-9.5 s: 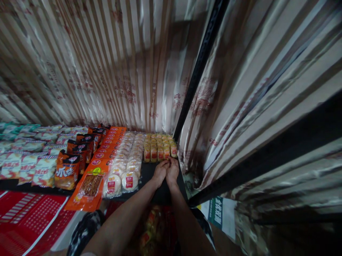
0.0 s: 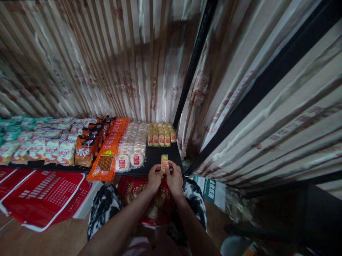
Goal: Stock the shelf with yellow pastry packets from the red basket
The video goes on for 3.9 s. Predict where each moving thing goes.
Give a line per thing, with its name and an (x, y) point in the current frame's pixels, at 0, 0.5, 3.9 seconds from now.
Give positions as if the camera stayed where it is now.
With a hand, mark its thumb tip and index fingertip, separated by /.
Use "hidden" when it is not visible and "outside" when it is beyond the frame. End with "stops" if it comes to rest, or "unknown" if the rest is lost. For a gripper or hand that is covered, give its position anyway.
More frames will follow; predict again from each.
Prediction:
yellow pastry packet: (165, 164) (168, 158) (173, 138)
left hand: (163, 171)/(163, 167) (163, 162)/(166, 160) (181, 150)/(182, 144)
right hand: (168, 167)/(168, 162) (171, 163)/(173, 155) unknown

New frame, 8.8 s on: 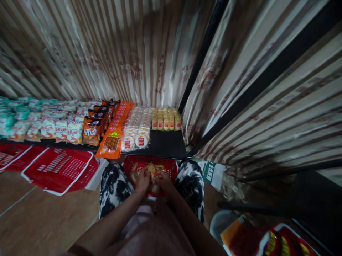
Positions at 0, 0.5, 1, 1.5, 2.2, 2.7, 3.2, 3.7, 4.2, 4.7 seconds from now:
yellow pastry packet: (152, 171) (156, 164) (157, 156) (158, 150) (159, 139) (159, 134) (157, 130) (157, 126) stops
left hand: (147, 172)/(149, 168) (153, 168)/(152, 162) (153, 160)/(154, 156) (153, 156)/(154, 150) (157, 145)/(155, 138) (159, 138)/(156, 133) (158, 134)/(157, 131) (159, 132)/(159, 130) stops

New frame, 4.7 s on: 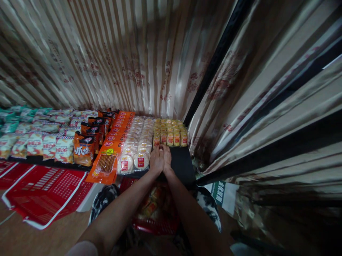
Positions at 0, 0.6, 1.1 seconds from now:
left hand: (160, 150)/(162, 146) (161, 153)/(161, 151) (159, 175)/(160, 169)
right hand: (160, 151)/(158, 147) (161, 156)/(158, 152) (160, 175)/(156, 170)

